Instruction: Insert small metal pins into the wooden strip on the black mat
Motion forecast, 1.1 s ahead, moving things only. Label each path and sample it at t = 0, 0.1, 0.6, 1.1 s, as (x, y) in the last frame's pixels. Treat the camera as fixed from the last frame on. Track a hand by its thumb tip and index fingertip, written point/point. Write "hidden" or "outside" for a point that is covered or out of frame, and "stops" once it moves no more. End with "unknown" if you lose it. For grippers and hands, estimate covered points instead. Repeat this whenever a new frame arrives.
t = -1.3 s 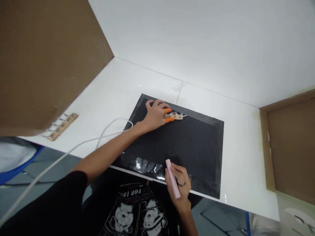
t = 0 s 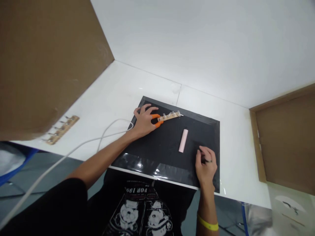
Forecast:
wooden strip with metal pegs: (169, 117) (166, 119) (171, 144) (192, 168)
left hand: (160, 121)/(159, 120) (157, 123)/(157, 122) (158, 149)/(157, 144) (173, 165)/(175, 162)
right hand: (199, 152)/(199, 147) (204, 158)/(206, 154) (195, 168)/(197, 160) (197, 172)/(200, 162)

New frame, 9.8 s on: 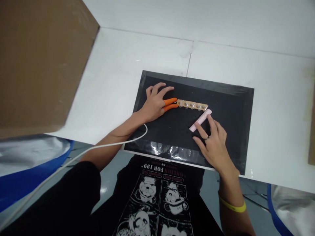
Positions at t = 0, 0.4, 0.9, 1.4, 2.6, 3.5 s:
pink rectangular block: (201, 120) (200, 121) (201, 122) (201, 123) (252, 108) (216, 94)
small metal pin: (176, 102) (176, 100) (174, 93) (176, 84) hidden (173, 86)
left hand: (175, 106)/(176, 101) (173, 102)/(173, 103) (171, 95)/(170, 96) (175, 92)/(175, 89) (180, 103)/(180, 98) (175, 89)/(172, 87)
right hand: (195, 137)/(195, 124) (193, 135)/(195, 124) (195, 133)/(197, 126) (199, 134)/(197, 126) (239, 117)/(239, 108) (219, 98)/(219, 92)

